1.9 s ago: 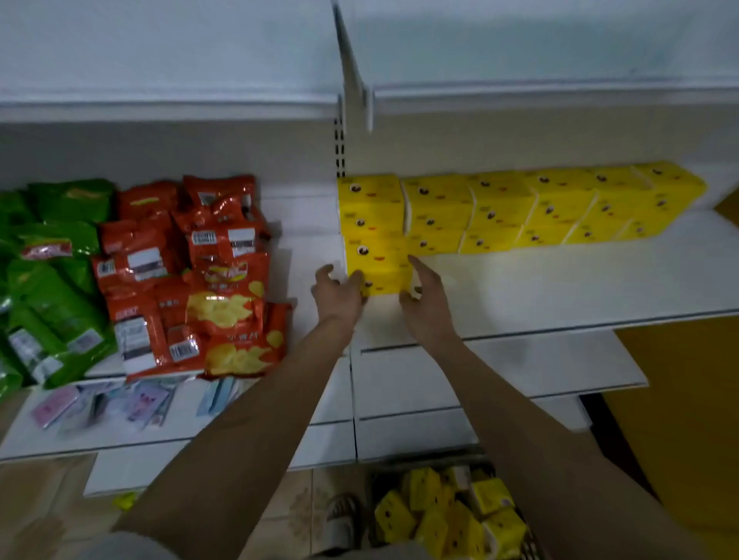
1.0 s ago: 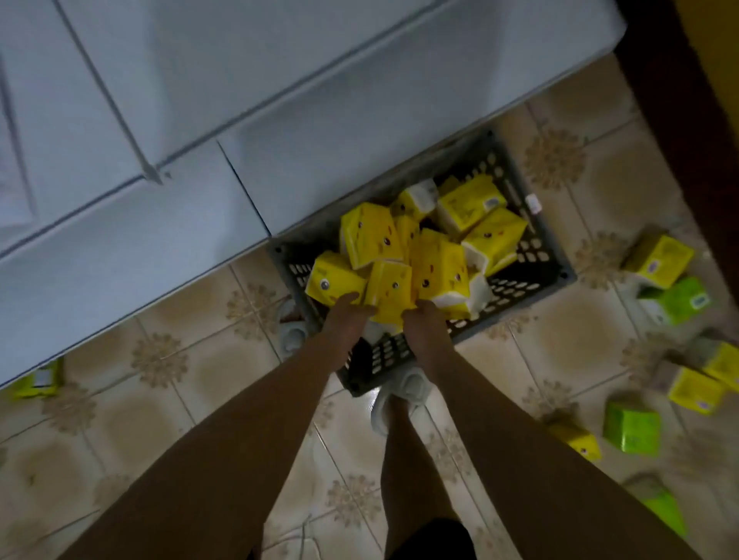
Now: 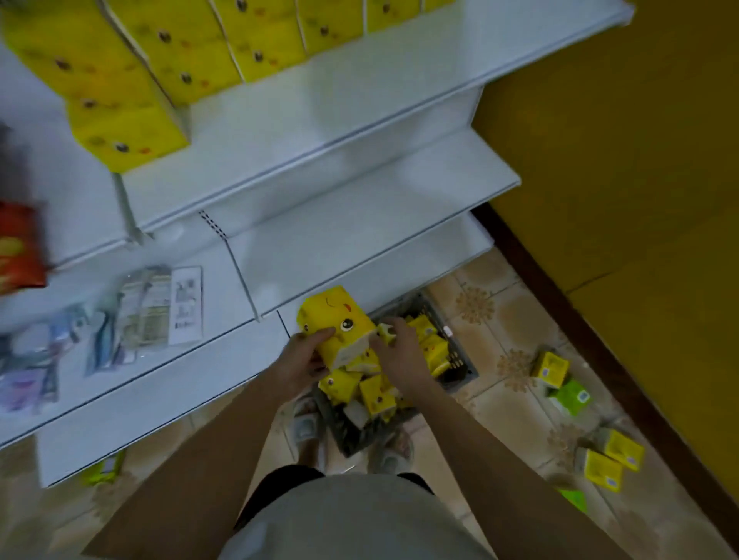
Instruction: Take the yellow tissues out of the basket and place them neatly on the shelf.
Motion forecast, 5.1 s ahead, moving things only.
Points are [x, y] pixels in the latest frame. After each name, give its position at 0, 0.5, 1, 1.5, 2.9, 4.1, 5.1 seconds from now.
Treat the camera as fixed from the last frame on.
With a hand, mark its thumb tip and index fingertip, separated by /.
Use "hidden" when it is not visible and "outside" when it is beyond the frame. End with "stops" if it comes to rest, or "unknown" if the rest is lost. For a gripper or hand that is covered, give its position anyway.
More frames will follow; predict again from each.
yellow tissue pack: [336, 327] [315, 272] [232, 143] [217, 95] [208, 98] stops
yellow tissue pack: [400, 366] [400, 366] [400, 366] [400, 366] [400, 366] [399, 343] [344, 109]
left hand: [335, 331]/[334, 332] [299, 266]/[307, 258] [213, 154]/[184, 114] [196, 118]/[176, 63] [332, 361]/[332, 358] [386, 340]/[380, 329] [289, 109]/[278, 89]
right hand: [372, 333]/[378, 320] [337, 262]/[343, 232] [253, 135]/[275, 119] [234, 86]/[253, 75] [386, 343]/[386, 345] [406, 333]/[431, 320] [334, 91]/[362, 87]

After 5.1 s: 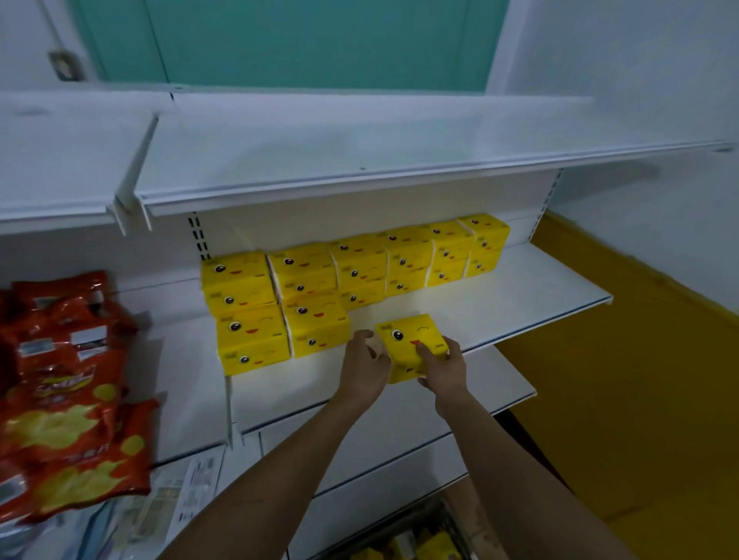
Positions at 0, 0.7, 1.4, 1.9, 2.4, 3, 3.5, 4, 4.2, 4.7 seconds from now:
yellow tissue pack: [412, 346] [373, 304] stops
yellow tissue pack: outside outside outside outside outside outside outside [507, 437] [496, 389] [459, 334]
left hand: [384, 354]/[375, 337] [370, 335]/[373, 322] [417, 449]/[425, 440] unknown
right hand: [416, 344]/[433, 340] [381, 318]/[390, 305] [467, 425]/[458, 422] outside outside outside outside/[489, 538] [541, 461]/[526, 412] [521, 413]/[517, 377] [481, 347]/[476, 324]

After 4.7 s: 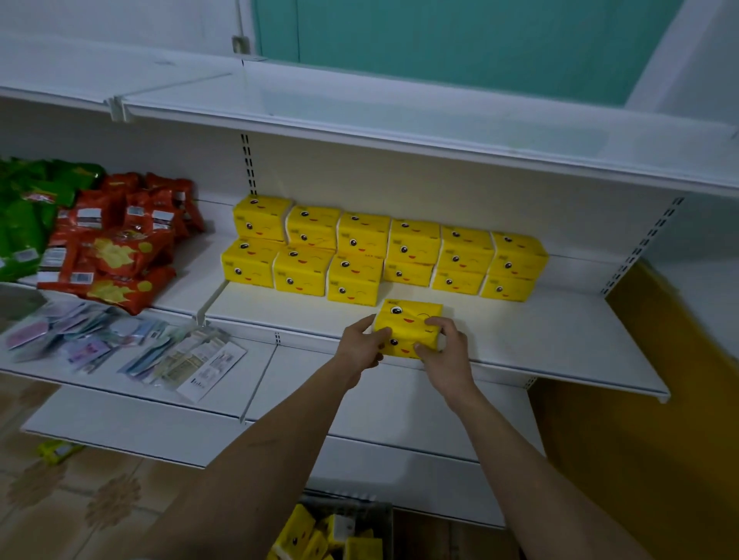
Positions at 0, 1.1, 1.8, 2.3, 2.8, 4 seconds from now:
yellow tissue pack: [409, 328] [378, 281] stops
yellow tissue pack: [363, 550] [363, 550] outside outside [269, 520] [464, 318]
left hand: [388, 329]/[378, 317] [342, 464]/[337, 458] [359, 558]/outside [326, 542]/outside [260, 512]/[277, 497] [445, 321]/[436, 310]
right hand: [416, 346]/[424, 323] [365, 449]/[355, 441] [365, 541]/[360, 533] [350, 543]/[336, 550] [306, 477]/[303, 486] [469, 314]/[489, 301]

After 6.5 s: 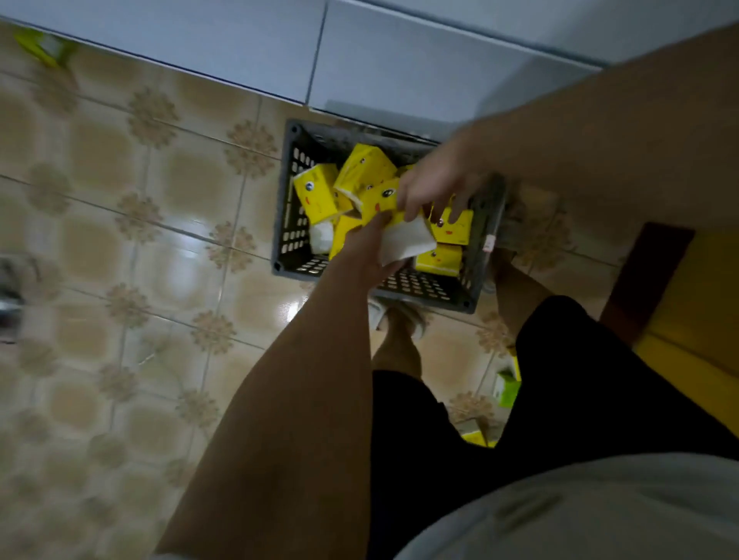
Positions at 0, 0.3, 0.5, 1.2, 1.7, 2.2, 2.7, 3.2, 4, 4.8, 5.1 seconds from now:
yellow tissue pack: hidden [385, 204] [362, 201] hidden hidden hidden hidden hidden hidden hidden hidden
yellow tissue pack: [439, 259] [439, 259] [439, 259] [439, 259] [439, 259] [439, 259] [439, 259] [439, 259] [438, 271] [299, 121] hidden

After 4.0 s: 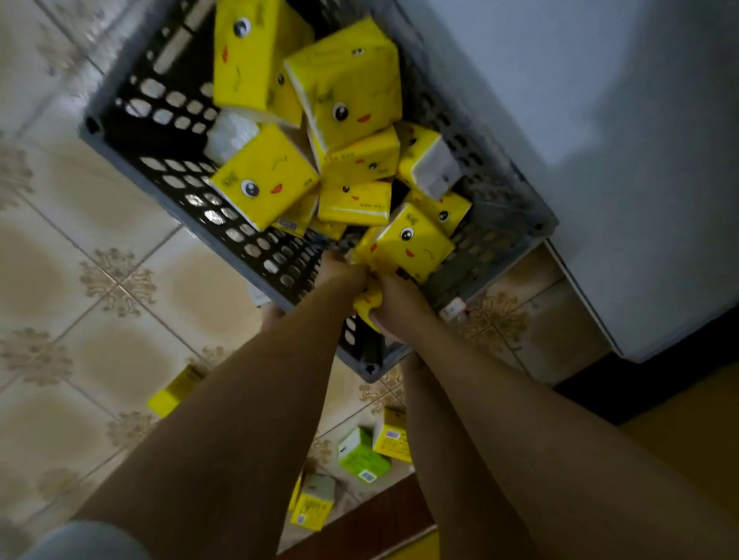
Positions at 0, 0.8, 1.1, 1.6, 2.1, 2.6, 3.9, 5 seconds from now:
yellow tissue pack: [345, 84] hidden hidden hidden hidden hidden [335, 36] hidden

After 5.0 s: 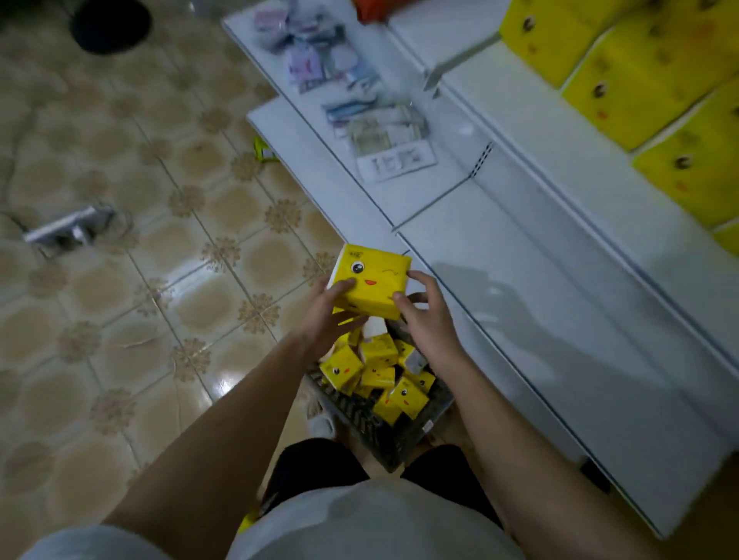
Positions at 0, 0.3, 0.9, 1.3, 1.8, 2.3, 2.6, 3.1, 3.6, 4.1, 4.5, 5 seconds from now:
yellow tissue pack: [369, 281] [378, 246] [627, 20] outside outside outside stops
yellow tissue pack: [342, 368] [342, 368] [342, 368] [342, 368] [342, 368] [342, 368] [342, 368] [342, 368] [342, 358] [351, 352] [348, 353] [433, 295]
left hand: [355, 281]/[349, 275] [361, 238]/[357, 230] outside/[590, 1] outside outside [578, 73]/[599, 41] [405, 273]/[405, 268] [353, 359]/[342, 362] [337, 356]/[323, 369] [341, 350]/[329, 357] [332, 339]/[323, 345] [400, 277]/[400, 283]
right hand: [393, 290]/[403, 270] [402, 272]/[428, 226] [668, 59]/outside outside outside outside [459, 291]/[448, 284] [388, 361]/[389, 361] [349, 359]/[348, 349] [370, 348]/[364, 351] [380, 356]/[376, 354] [442, 332]/[489, 283]

